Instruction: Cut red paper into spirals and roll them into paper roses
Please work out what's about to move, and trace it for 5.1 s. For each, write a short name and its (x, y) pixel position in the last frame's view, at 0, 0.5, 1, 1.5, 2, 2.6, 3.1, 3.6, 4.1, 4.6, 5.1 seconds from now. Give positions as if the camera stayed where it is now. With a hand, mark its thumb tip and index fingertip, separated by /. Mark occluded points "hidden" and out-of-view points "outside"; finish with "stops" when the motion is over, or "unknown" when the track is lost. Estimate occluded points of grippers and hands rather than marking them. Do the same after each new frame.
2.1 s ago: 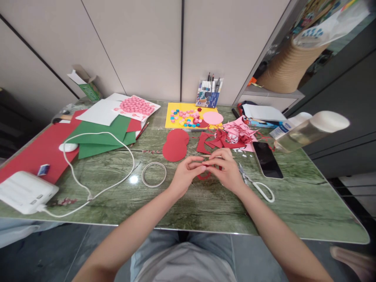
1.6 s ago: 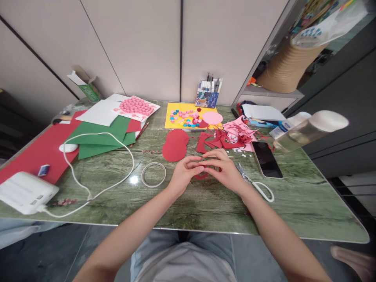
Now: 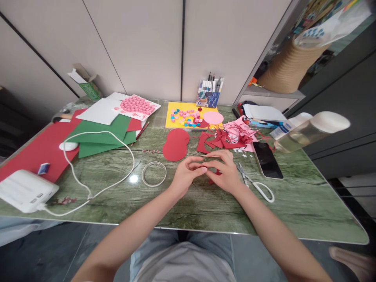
red paper spiral: (212, 179) (214, 181) (213, 182) (212, 187) (212, 187) (211, 186) (209, 186) (213, 189) (212, 187) (210, 190) (210, 190)
right hand: (206, 169)/(203, 166) (206, 168)/(205, 168) (205, 170)/(210, 172) (205, 169)/(204, 166) (206, 166)/(207, 165) (206, 168)/(200, 165) (205, 165)/(201, 162) (205, 166)/(205, 165) (204, 169)/(202, 164) (204, 166)/(199, 163) (203, 166)/(204, 164)

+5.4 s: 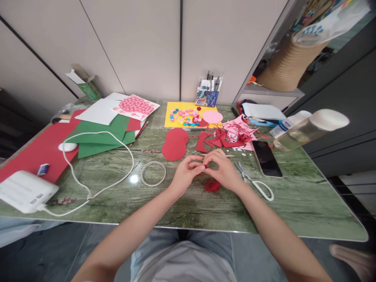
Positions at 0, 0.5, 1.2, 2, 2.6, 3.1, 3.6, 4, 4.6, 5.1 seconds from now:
red paper spiral: (212, 185) (210, 186) (208, 186) (208, 187) (208, 188) (204, 187) (207, 189) stops

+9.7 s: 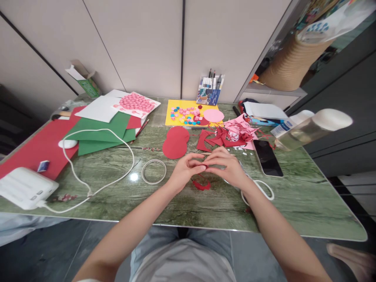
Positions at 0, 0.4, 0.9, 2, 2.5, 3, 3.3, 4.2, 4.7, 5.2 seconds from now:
red paper spiral: (202, 186) (201, 183) (206, 177) (204, 173) (200, 171) (199, 172) (199, 174) (199, 175) (202, 174) (204, 175)
left hand: (207, 168)/(205, 157) (205, 164)/(203, 156) (204, 162)/(203, 154) (204, 160)/(201, 153) (205, 162)/(201, 154) (204, 161)/(201, 154) (205, 161)/(203, 156) (206, 163)/(202, 156) (205, 160)/(203, 155) (206, 164)/(204, 156)
right hand: (206, 170)/(202, 165) (204, 165)/(198, 161) stops

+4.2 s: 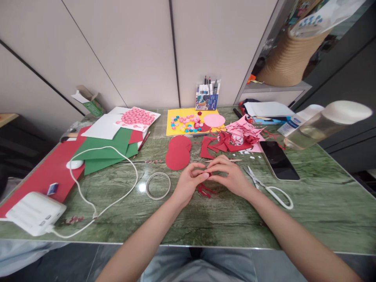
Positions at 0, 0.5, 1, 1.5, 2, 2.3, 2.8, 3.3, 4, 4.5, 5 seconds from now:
red paper spiral: (204, 188) (207, 187) (209, 187) (210, 186) (206, 188) (207, 186) (211, 188) (206, 189) (210, 187) (208, 188) (212, 187)

